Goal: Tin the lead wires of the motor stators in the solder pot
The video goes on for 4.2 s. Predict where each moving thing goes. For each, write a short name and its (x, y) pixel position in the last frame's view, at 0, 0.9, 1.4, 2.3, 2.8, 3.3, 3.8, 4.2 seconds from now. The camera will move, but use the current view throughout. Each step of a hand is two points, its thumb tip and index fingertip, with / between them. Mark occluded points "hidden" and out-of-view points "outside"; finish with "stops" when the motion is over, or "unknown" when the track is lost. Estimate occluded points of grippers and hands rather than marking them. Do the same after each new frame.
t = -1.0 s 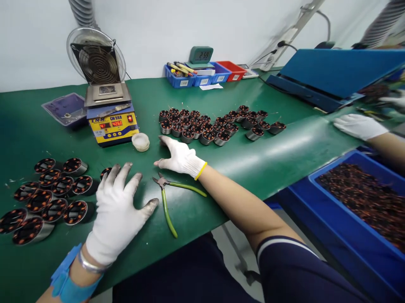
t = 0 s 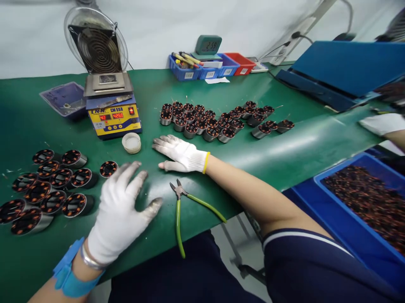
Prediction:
green-handled wire cutters: (184, 200) (180, 199) (210, 160) (200, 161) stops
copper-wound motor stator: hidden hidden hidden (143, 168) (125, 183) (120, 208) (123, 203) (108, 181)
left hand: (159, 196)/(148, 174) (176, 219)/(172, 202) (177, 191)/(162, 164) (133, 184)/(138, 166) (131, 178)/(131, 171) (121, 176)/(136, 192) (120, 186)/(136, 184) (113, 177)/(98, 162)
right hand: (157, 164)/(153, 143) (181, 185)/(174, 159) (224, 167)/(220, 160) (153, 167)/(139, 145) (137, 180)/(137, 180) (117, 198)/(122, 201) (119, 194)/(125, 202) (136, 193)/(133, 179)

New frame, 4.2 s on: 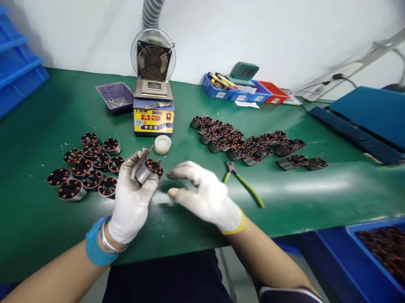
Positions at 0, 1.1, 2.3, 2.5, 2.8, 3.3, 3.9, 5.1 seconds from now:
copper-wound motor stator: (149, 173) (171, 188) (171, 144) (169, 141) (166, 140) (167, 137) (169, 135) hidden
left hand: (157, 171)/(142, 154) (140, 164)/(138, 170) (182, 210)/(173, 207) (182, 212)/(173, 208) (181, 211)/(172, 209) (181, 213)/(172, 210) (181, 215)/(172, 211) (174, 203)/(171, 182)
right hand: (172, 190)/(170, 177) (174, 197)/(166, 173) (174, 153)/(167, 141) (172, 150)/(165, 142) (168, 147)/(163, 141) unknown

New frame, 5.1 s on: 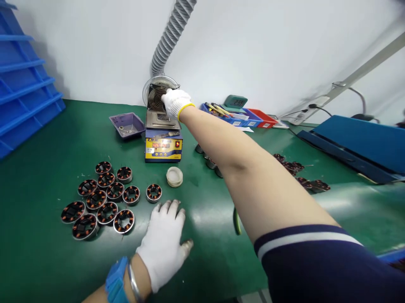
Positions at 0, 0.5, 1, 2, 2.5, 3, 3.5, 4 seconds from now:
copper-wound motor stator: hidden (165, 108) (181, 182) (141, 209) stops
copper-wound motor stator: hidden hidden hidden (183, 207) (180, 213) (205, 265) (194, 245) (192, 229)
left hand: (189, 238)/(183, 212) (184, 233)/(177, 208) (201, 260)/(195, 228) (174, 197)/(183, 199) (172, 201)/(180, 205) unknown

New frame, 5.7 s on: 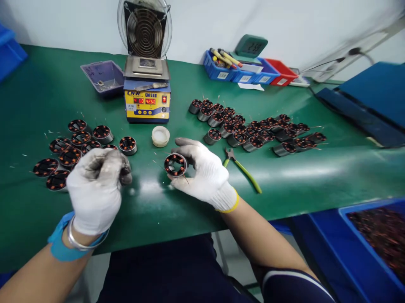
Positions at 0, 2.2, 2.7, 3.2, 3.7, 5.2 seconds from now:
small white flux cup: (160, 136) (160, 136) (160, 136) (160, 136) (160, 136) (169, 138)
copper-wound motor stator: (175, 165) hidden (146, 41) (155, 99) (130, 155) (130, 155)
left hand: (122, 154)/(122, 163) (175, 196)/(176, 174) (177, 201)/(176, 179) (182, 209)/(180, 183) (170, 187)/(162, 166) (171, 187)/(165, 164)

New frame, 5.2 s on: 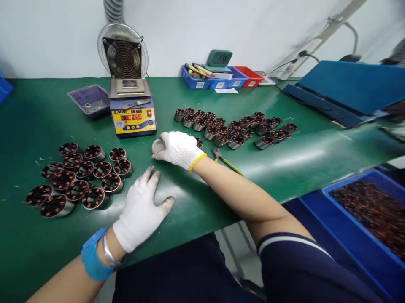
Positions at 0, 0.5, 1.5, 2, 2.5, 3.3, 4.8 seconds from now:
small white flux cup: (158, 148) (150, 135) (149, 139) stops
copper-wound motor stator: (198, 143) (198, 143) (178, 159) (169, 172) (154, 192) (159, 199) (174, 183)
left hand: (167, 195)/(158, 173) (166, 196)/(159, 174) (153, 172)/(158, 172) unknown
right hand: (153, 156)/(162, 145) (145, 146)/(154, 125) (179, 166)/(170, 151) (156, 188)/(151, 166) (152, 179)/(157, 183) (159, 193)/(161, 199) (177, 186)/(167, 167)

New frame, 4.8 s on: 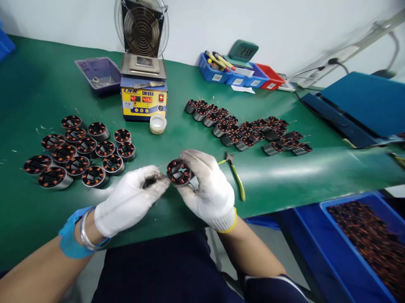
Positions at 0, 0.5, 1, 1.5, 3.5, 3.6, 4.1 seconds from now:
copper-wound motor stator: (179, 173) (176, 120) (168, 120) (171, 116) (162, 106) (156, 140) (138, 149)
left hand: (168, 178)/(159, 186) (175, 196)/(174, 199) (180, 202)/(175, 199) (179, 203)/(173, 200) (170, 197)/(169, 174) (170, 196)/(169, 173) (172, 180)/(161, 154)
right hand: (183, 177)/(178, 155) (176, 131)/(171, 107) (169, 128)/(161, 117) (172, 122)/(163, 108) (153, 113)/(154, 98) (149, 149)/(148, 129) (196, 116)/(208, 99)

